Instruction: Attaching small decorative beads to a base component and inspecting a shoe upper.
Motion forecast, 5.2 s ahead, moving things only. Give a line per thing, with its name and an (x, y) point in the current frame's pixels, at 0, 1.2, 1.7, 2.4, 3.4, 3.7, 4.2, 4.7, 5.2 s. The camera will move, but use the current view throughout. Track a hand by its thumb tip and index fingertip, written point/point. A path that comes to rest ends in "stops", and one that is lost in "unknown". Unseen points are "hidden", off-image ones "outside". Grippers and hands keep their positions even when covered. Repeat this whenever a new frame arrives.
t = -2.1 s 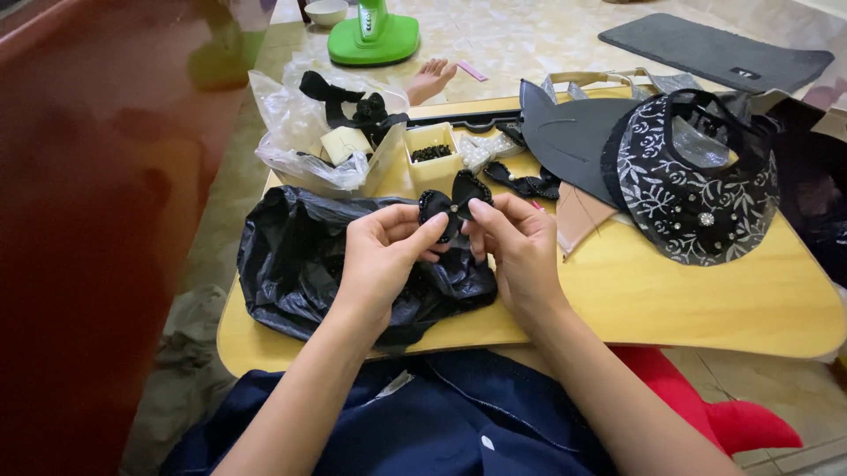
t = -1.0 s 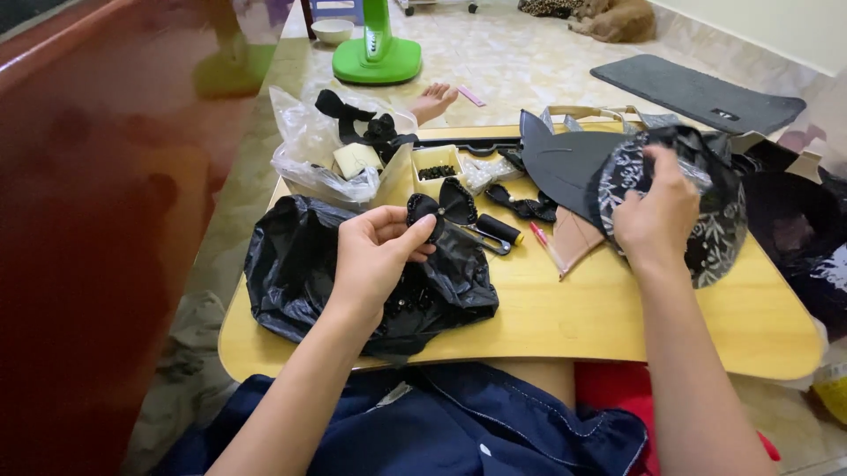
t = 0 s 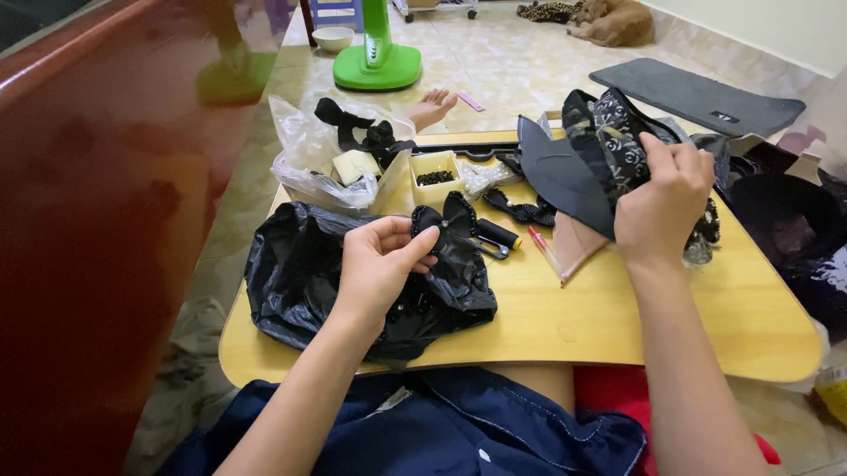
black floral embroidered shoe upper: (635, 165) (712, 215) (702, 226) stops
dark gray shoe upper cutouts: (566, 175) (566, 175) (575, 160) (566, 157) (568, 167) (559, 181) (550, 183) (589, 166) (579, 218)
silver pointed shoe upper: hidden hidden hidden hidden hidden hidden hidden (592, 112) (488, 97)
tan pointed shoe piece: (574, 246) (574, 246) (574, 246) (582, 228) (639, 301) stops
left hand: (432, 236)/(431, 238) (436, 236)/(430, 235) (434, 237)/(428, 238) (429, 239)/(422, 237) (434, 237)/(428, 239) (432, 240)/(426, 242) (432, 243)/(426, 243) (431, 241)/(426, 241) (421, 233)/(412, 220)
right hand: (652, 173)/(641, 134) (640, 177)/(648, 176) (522, 203)/(541, 181) (613, 160)/(609, 153) (555, 180)/(564, 181) (526, 138)/(527, 137) (527, 117)/(531, 128) (504, 116)/(499, 118) (462, 166)/(453, 167)

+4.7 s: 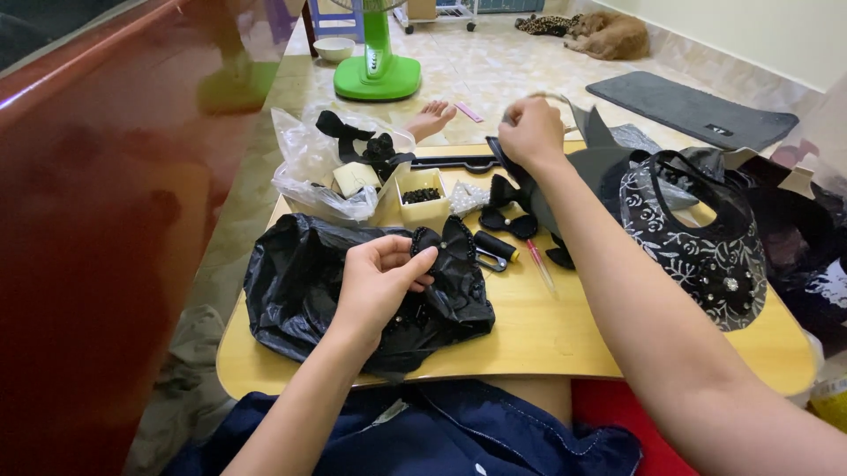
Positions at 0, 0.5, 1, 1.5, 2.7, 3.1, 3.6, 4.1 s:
black beaded bow: (442, 242) (436, 239) (428, 239) (421, 240) (420, 238) (422, 235) hidden hidden
dark gray shoe upper cutouts: (589, 182) (578, 239) (578, 239) (578, 239) (594, 219) (597, 199) (587, 200) (587, 200)
silver pointed shoe upper: (592, 127) (490, 114) (392, 154) (396, 153) (400, 154) (399, 155) (442, 143) (453, 157)
left hand: (431, 254)/(426, 254) (422, 246)/(413, 233) (406, 215)/(415, 219) (404, 230)/(412, 236) (403, 232)/(411, 235) (401, 228)/(411, 231) (427, 259)/(432, 260) (310, 183)/(370, 198)
right hand: (505, 130)/(500, 132) (463, 181)/(454, 181) (439, 228)/(421, 246) (548, 200)/(558, 174) (535, 239)/(532, 225) (520, 213)/(525, 201) (502, 166)/(506, 166) (539, 212)/(533, 195)

